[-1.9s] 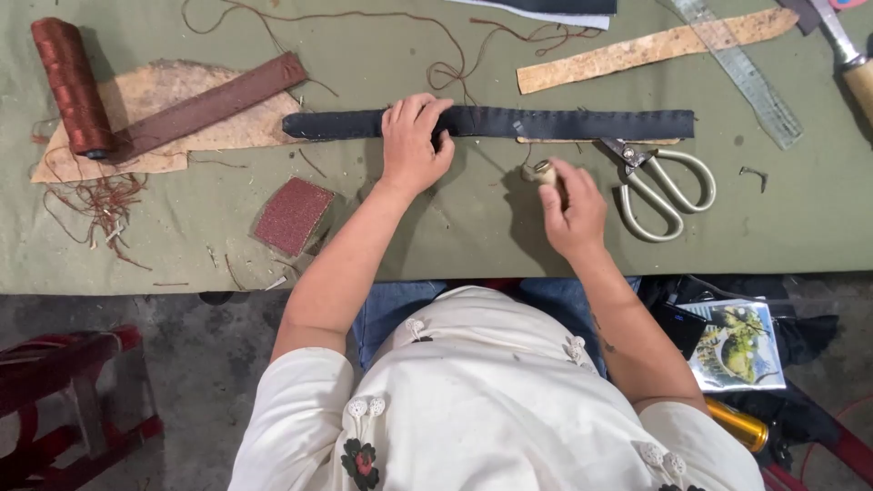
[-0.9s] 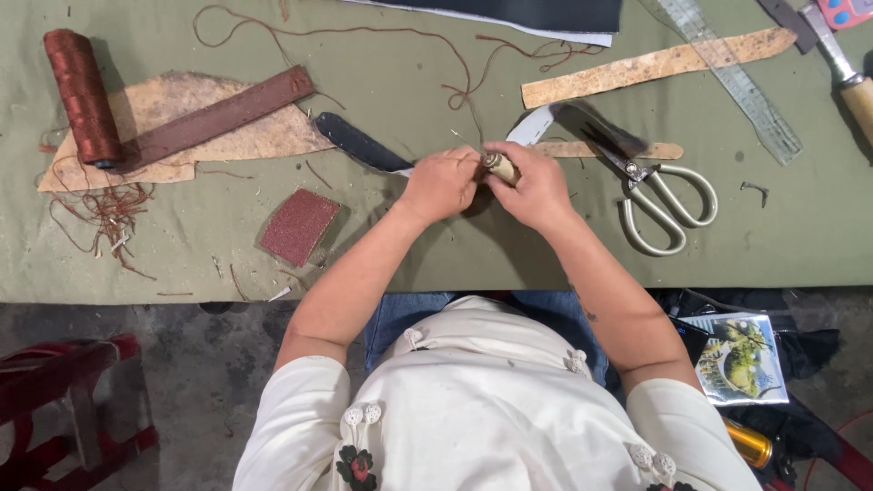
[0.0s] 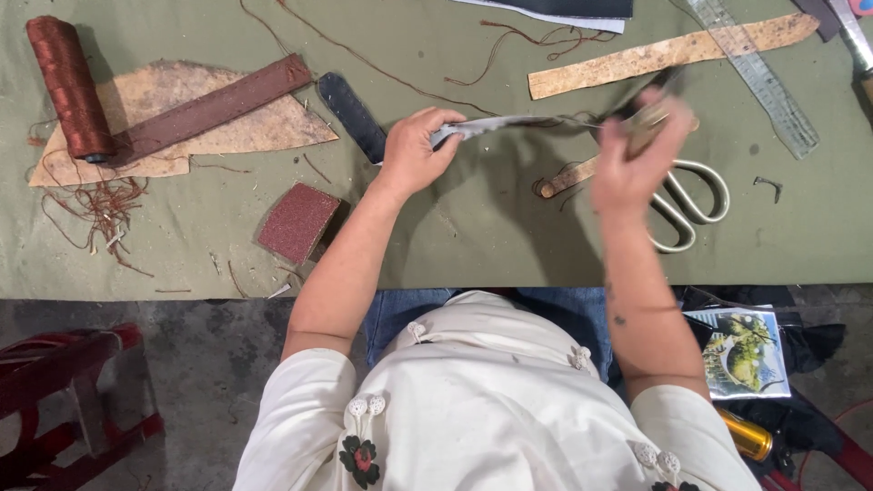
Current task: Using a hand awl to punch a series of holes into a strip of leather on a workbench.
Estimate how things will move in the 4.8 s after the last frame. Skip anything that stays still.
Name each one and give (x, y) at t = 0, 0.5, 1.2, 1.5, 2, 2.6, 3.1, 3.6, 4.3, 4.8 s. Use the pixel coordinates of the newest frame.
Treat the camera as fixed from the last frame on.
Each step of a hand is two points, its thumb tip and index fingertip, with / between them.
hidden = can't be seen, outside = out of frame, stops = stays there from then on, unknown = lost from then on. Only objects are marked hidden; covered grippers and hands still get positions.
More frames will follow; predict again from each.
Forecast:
wooden-handled awl: (641, 123) (494, 168) (486, 169) (485, 170) (485, 170) (484, 168) (482, 166) (484, 169) (471, 165) (464, 163)
black leather strip with grey backing: (484, 125) (474, 122) (471, 118) (467, 118) (467, 118) (467, 117) (473, 115) (474, 117) (471, 112) (467, 113)
long brown thread: (375, 65) (360, 61) (352, 51) stops
left hand: (456, 135)/(464, 123) (457, 139)/(461, 112) (446, 124)/(453, 121) (447, 123)/(454, 120) (446, 124)/(454, 121) (445, 122)/(455, 117) (445, 126)/(456, 117) (450, 120)/(449, 129) (445, 119)/(450, 119) (442, 116)/(447, 116)
right hand: (615, 116)/(641, 98) (497, 178)/(491, 151) (489, 184)/(489, 151) (488, 184)/(483, 150) (489, 185)/(485, 149) (485, 182)/(482, 146) (485, 183)/(480, 146) (487, 182)/(481, 150) (476, 184)/(468, 150) (469, 180)/(458, 147)

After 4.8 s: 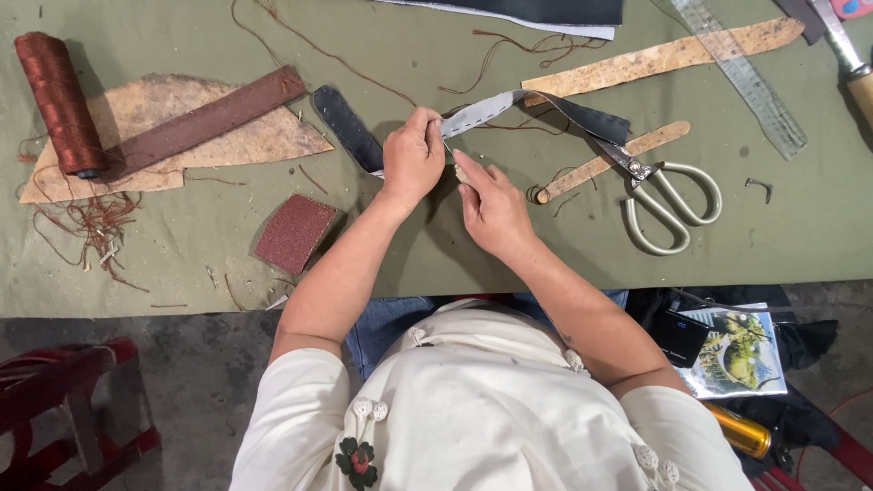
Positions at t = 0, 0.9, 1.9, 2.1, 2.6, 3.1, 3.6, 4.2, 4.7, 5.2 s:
black leather strip with grey backing: (461, 121) (460, 118) (472, 129) (472, 126) (466, 124) (462, 118) (461, 122) (461, 126) (469, 131) (440, 128)
long brown thread: (341, 65) (341, 65) (341, 65) (341, 65) (341, 65) (341, 65) (341, 65) (341, 65) (341, 59) (325, 54)
left hand: (436, 125)/(441, 124) (436, 127)/(438, 124) (450, 139)/(445, 136) (448, 137)/(445, 135) (442, 131)/(437, 132) (433, 122)/(429, 129) (434, 131)/(436, 136) (431, 126)/(433, 127) (451, 115)/(446, 114) (439, 90)/(443, 100)
right hand: (464, 188)/(453, 156) (461, 189)/(450, 159) (465, 178)/(467, 149) (469, 165)/(463, 150) (458, 166)/(464, 157) stops

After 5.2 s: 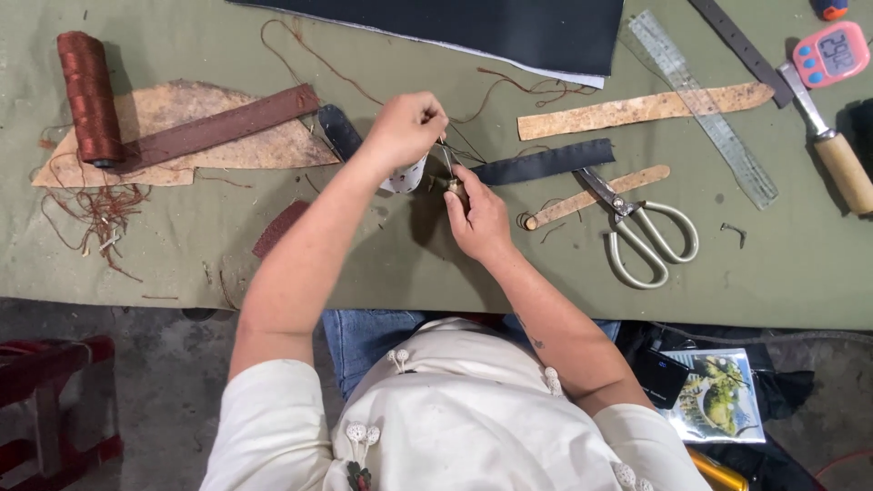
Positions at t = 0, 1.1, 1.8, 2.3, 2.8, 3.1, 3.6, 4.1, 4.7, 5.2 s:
wooden-handled awl: (454, 187) (464, 184) (463, 184) (463, 183) (459, 182) (464, 182) (467, 191) (470, 192) (477, 208) (471, 211)
black leather strip with grey backing: (439, 153) (449, 142) (452, 148) (455, 148) (470, 148) (460, 146) (464, 147) (469, 151) (468, 151) (453, 131)
left hand: (441, 118)/(444, 128) (449, 162)/(450, 126) (455, 151)/(451, 141) (453, 147)/(450, 145) (437, 131)/(437, 135) (436, 131)/(438, 135) (444, 132)/(444, 137) (442, 134)/(445, 141) (448, 134)/(452, 141) (430, 124)/(431, 131)
right hand: (451, 195)/(453, 168) (459, 190)/(463, 166) (463, 187)/(464, 167) (460, 186)/(461, 168) (454, 186)/(457, 168) (456, 192)/(461, 169) (462, 196)/(462, 180) (464, 200)/(468, 182) (480, 194)/(465, 182) (465, 210)/(458, 199)

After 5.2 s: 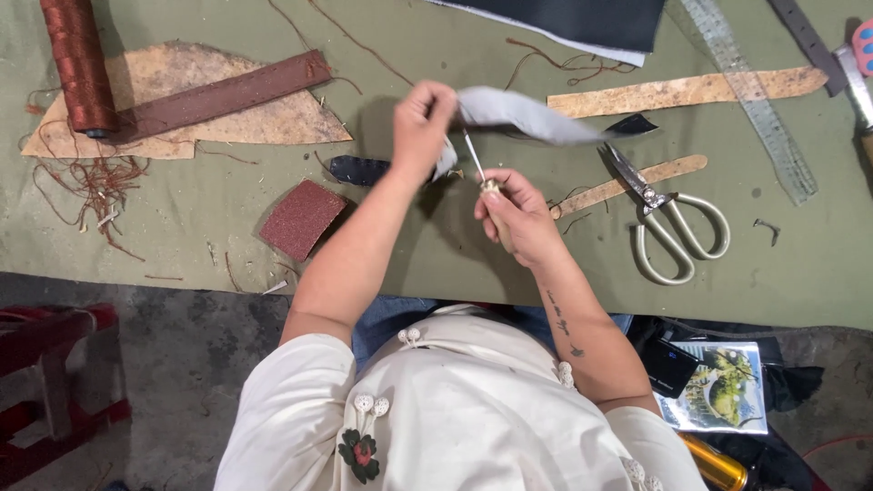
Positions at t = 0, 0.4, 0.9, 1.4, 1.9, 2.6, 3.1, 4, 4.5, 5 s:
wooden-handled awl: (492, 195) (506, 180) (503, 142) (657, 167) (732, 167) (805, 174) (851, 195) (534, 147) (640, 125) (559, 215)
black leather strip with grey backing: (477, 105) (481, 105) (494, 115) (490, 112) (484, 112) (471, 101) (461, 94) (503, 140) (498, 83) (464, 91)
long brown thread: (368, 49) (372, 53) (385, 63) (550, 125) (632, 107) (670, 121) (655, 137) (463, 253) stops
left hand: (452, 95)/(453, 103) (457, 97)/(459, 105) (475, 115)/(474, 125) (471, 105)/(471, 116) (467, 98)/(469, 109) (447, 86)/(449, 100) (436, 83)/(439, 89) (486, 135)/(493, 137) (350, 28)/(368, 33) outside
right hand: (487, 193)/(479, 181) (499, 184)/(504, 162) (481, 144)/(487, 149) (668, 162)/(657, 153) (734, 136)/(802, 107) (793, 146)/outside (832, 185)/(844, 170) (507, 164)/(512, 138) (603, 142)/(608, 140) (528, 234)/(534, 208)

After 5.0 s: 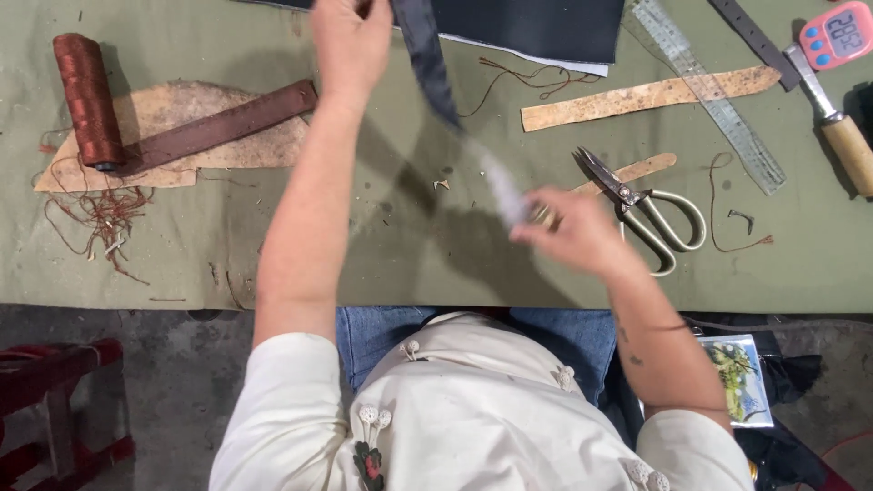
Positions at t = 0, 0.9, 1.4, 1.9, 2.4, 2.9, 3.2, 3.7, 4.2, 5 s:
wooden-handled awl: (542, 215) (588, 144) (566, 157) (561, 168) (566, 176) (559, 184) (495, 190) (490, 185) (488, 184) (486, 179)
black leather strip with grey backing: (443, 106) (513, 139) (475, 125) (498, 141) (481, 133) (485, 151) (477, 140) stops
left hand: outside/(365, 21) (504, 159)/(499, 164) (349, 142)/(349, 125) (501, 145)/(506, 113) (473, 141)/(474, 131) (480, 157)/(475, 145) (468, 144)/(473, 142) (458, 138)/(471, 136) (459, 137)/(469, 134) (459, 136)/(466, 128)
right hand: (514, 235)/(518, 211) (590, 100)/(606, 110) (559, 127)/(566, 135) (561, 130)/(572, 142) (589, 145)/(581, 140) (541, 188)/(573, 158) (493, 201)/(494, 174) (492, 192)/(484, 168) (491, 191)/(484, 167) (490, 183)/(481, 161)

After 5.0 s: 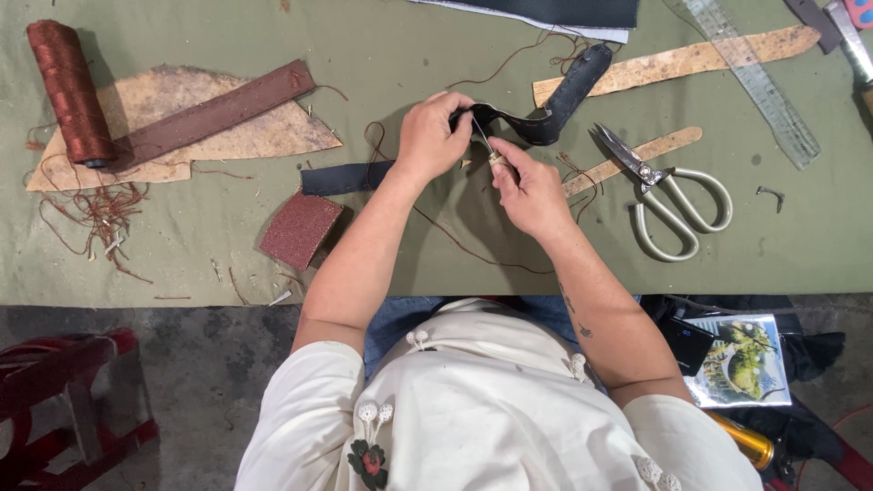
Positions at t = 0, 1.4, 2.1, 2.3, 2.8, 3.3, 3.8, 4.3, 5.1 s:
wooden-handled awl: (496, 162) (498, 156) (508, 159) (510, 161) (512, 159) stops
black leather strip with grey backing: (480, 115) (497, 117) (488, 111) (494, 110) (499, 110) (493, 112) (500, 111) (496, 114) (488, 116)
long brown thread: (460, 245) (460, 245) (460, 245) (460, 245) (460, 245) (460, 245) (460, 245) (460, 245) (424, 134)
left hand: (466, 116)/(474, 106) (485, 115)/(486, 111) (452, 136)/(457, 125) (458, 130)/(460, 110) (487, 119)/(500, 115) (381, 130)/(389, 134) (489, 107)/(496, 115) (383, 138)/(392, 132) (109, 123)/(84, 97)
right hand: (501, 166)/(490, 143) (505, 161)/(494, 137) (502, 167)/(505, 140) (499, 169)/(506, 140) (504, 164)/(506, 138) (507, 165)/(508, 140) stops

